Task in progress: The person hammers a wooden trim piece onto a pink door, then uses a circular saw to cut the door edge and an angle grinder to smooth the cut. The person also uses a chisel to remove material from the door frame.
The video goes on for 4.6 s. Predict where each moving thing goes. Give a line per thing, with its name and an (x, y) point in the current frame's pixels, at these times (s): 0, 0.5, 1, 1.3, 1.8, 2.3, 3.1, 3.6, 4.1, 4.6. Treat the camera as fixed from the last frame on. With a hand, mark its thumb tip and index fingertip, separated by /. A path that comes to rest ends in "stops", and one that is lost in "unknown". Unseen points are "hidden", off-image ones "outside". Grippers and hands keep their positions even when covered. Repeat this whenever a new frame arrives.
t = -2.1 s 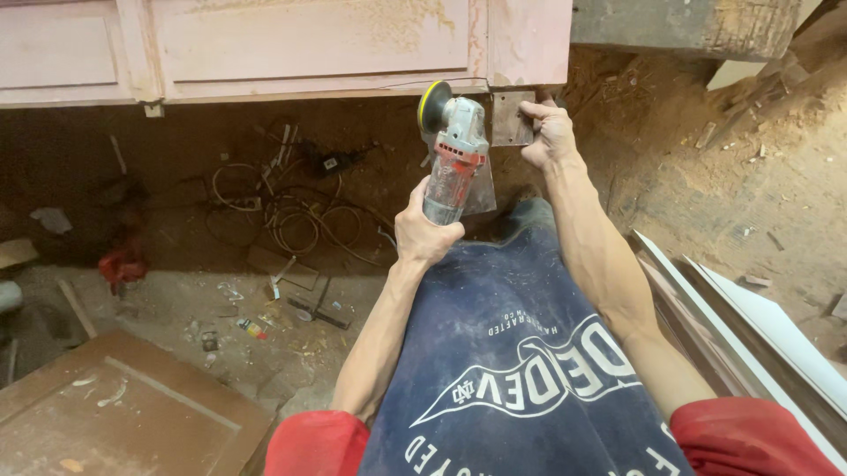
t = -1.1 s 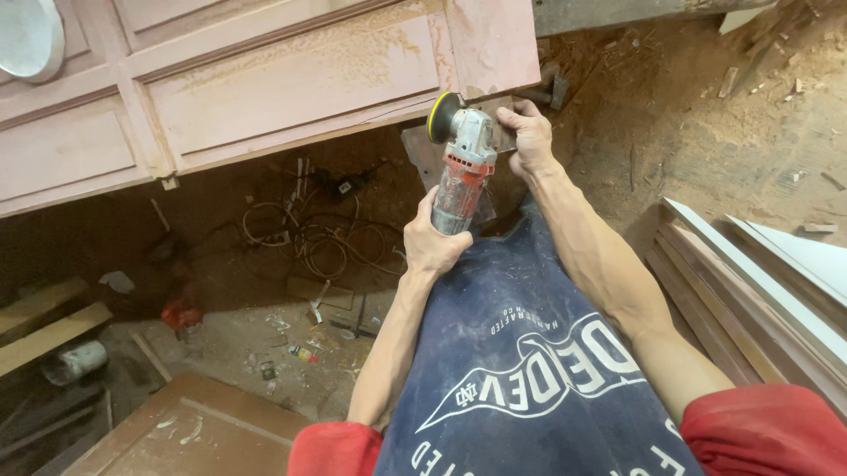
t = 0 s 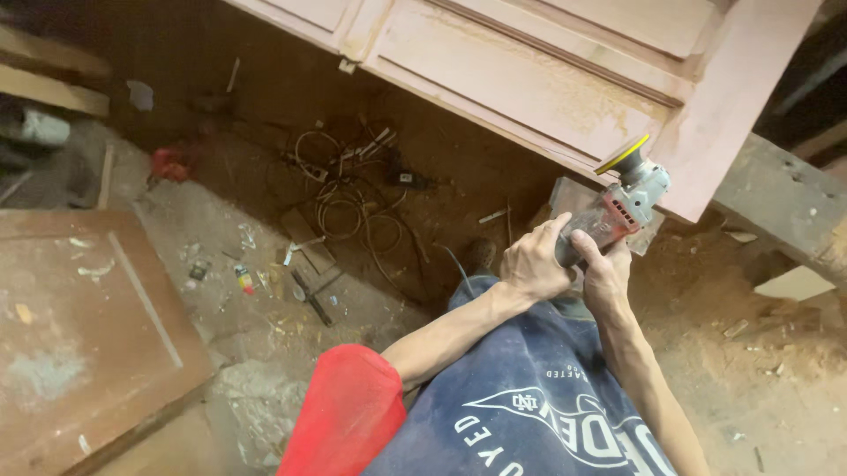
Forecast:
angle grinder with yellow sanding disc: (613, 212) (519, 213) (454, 241) (392, 216) (313, 190) (270, 161) (370, 155) (374, 135) (367, 148) (367, 148)
left hand: (574, 267)/(564, 211) (498, 284)/(462, 241) (460, 318)/(424, 285) (389, 284)/(367, 258) (298, 235)/(269, 218) (248, 173)/(228, 171) (293, 152)/(286, 161) (321, 161)/(314, 162) (348, 146)/(344, 147) (353, 151)/(349, 153)
right hand: (577, 233)/(588, 213) (480, 259)/(491, 229) (444, 300)/(435, 282) (381, 266)/(375, 248) (275, 219)/(287, 208) (228, 173)/(238, 165) (333, 153)/(346, 158) (352, 148)/(362, 123) (357, 130)/(359, 114) (368, 114)/(375, 113)

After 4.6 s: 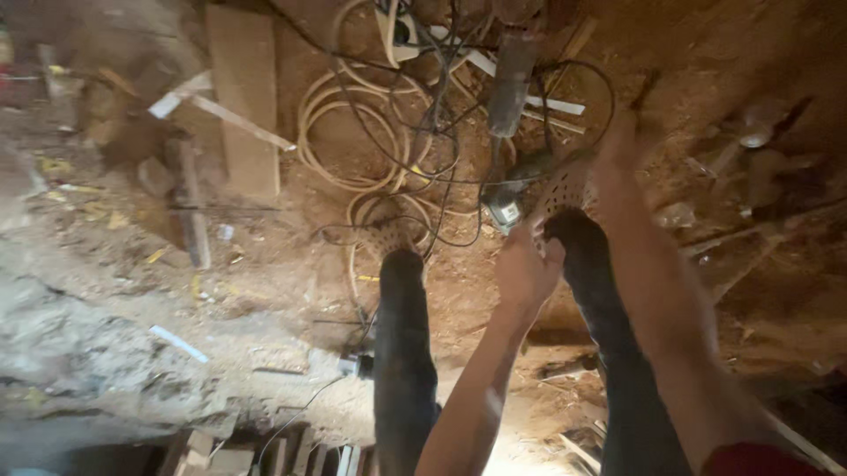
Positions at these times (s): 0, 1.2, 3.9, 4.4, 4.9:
left hand: (553, 243)/(537, 218) outside unknown
right hand: (617, 103)/(623, 112) outside unknown

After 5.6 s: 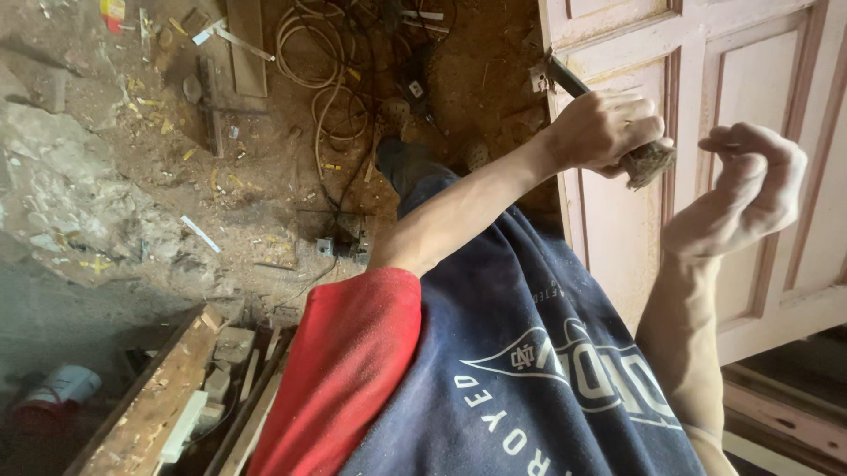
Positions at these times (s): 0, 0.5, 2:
chisel with worn handle: (602, 119) (558, 85) (570, 161)
left hand: (657, 140)/(650, 132) (612, 102)/(604, 93) (520, 124)/(519, 117)
right hand: (755, 154)/(728, 133) (612, 124)/(626, 97) (560, 211)/(587, 185)

